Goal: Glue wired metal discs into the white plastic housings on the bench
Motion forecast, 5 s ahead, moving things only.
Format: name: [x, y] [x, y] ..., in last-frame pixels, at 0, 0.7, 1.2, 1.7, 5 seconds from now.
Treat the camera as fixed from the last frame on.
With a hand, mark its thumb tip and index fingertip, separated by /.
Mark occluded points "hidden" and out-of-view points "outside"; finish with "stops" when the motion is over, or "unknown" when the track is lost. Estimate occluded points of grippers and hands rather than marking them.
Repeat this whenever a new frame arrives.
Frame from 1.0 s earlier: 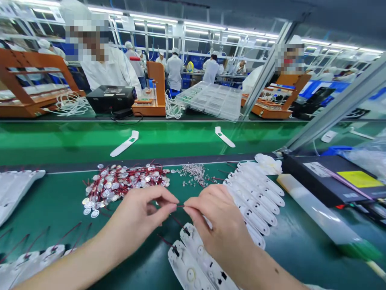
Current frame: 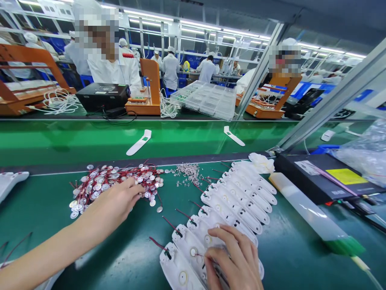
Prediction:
wired metal disc: [159, 209] [171, 222] [183, 237] [215, 233] [207, 238]
left hand: [136, 192]/[142, 194] [155, 200]/[156, 209] [175, 232]/[181, 240] [155, 206]/[159, 208] [155, 234]/[166, 236]
right hand: [213, 250]/[208, 256] [207, 249]/[197, 253] [191, 243]/[186, 230] [229, 235]/[227, 235] unknown

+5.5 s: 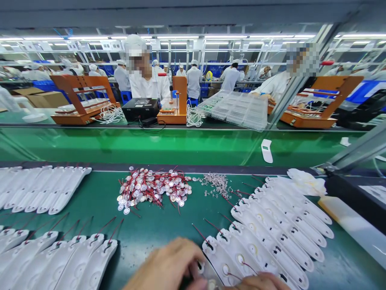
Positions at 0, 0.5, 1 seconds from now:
wired metal disc: [201, 267] [267, 267] [255, 249]
left hand: [193, 264]/[196, 263] [152, 197]/[154, 199] [162, 209]/[168, 202]

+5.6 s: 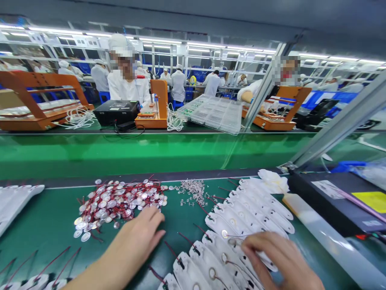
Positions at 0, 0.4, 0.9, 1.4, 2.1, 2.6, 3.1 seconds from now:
wired metal disc: hidden hidden hidden hidden hidden [173, 286] [241, 223]
left hand: [162, 231]/[165, 230] [146, 215]/[155, 218] [140, 216]/[152, 218] [144, 212]/[147, 219] [142, 215]/[149, 222] [171, 280]/[166, 284] [140, 203]/[141, 201]

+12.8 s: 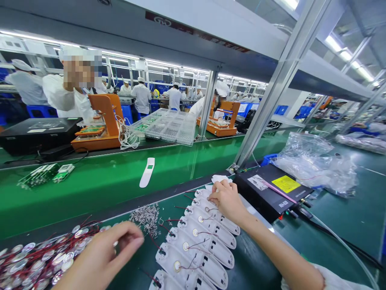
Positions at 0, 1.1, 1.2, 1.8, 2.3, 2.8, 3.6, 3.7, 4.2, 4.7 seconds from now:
wired metal disc: [195, 232] [195, 232] [195, 232] [195, 232] [159, 194] hidden hidden hidden hidden hidden
bunch of white plastic housings: [214, 216] [214, 216] [214, 216] [213, 218] [171, 178] [164, 172] [185, 165] stops
bunch of white plastic housings: [190, 272] [190, 272] [190, 272] [190, 272] hidden hidden outside outside outside outside
right hand: [213, 196]/[208, 202] [227, 201]/[223, 201] [223, 199]/[219, 200] [208, 192]/[211, 193] [170, 152]/[172, 151] [158, 156]/[159, 152] outside/[177, 285] outside/[176, 288] outside/[174, 288] outside/[171, 284]

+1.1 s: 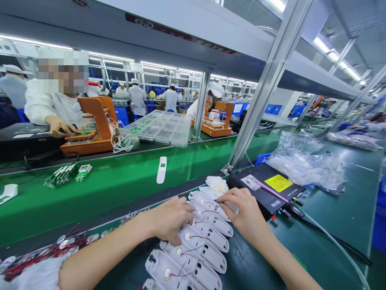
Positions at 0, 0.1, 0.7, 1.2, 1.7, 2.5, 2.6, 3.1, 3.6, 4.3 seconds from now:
wired metal disc: [188, 236] [188, 236] [188, 236] [151, 198] hidden hidden hidden hidden hidden hidden
bunch of white plastic housings: [209, 221] [209, 221] [206, 220] [164, 181] [158, 175] [177, 167] stops
bunch of white plastic housings: [184, 274] [184, 274] [184, 274] hidden hidden outside outside outside outside [82, 198]
left hand: [179, 247]/[189, 227] [178, 247]/[189, 227] [177, 245]/[187, 226] [147, 192]/[153, 181] [150, 177]/[148, 172] unknown
right hand: [220, 203]/[215, 203] [216, 201]/[212, 202] [201, 194]/[204, 195] [162, 155]/[165, 153] [151, 158]/[153, 155] outside outside outside outside [65, 183]/[78, 169]

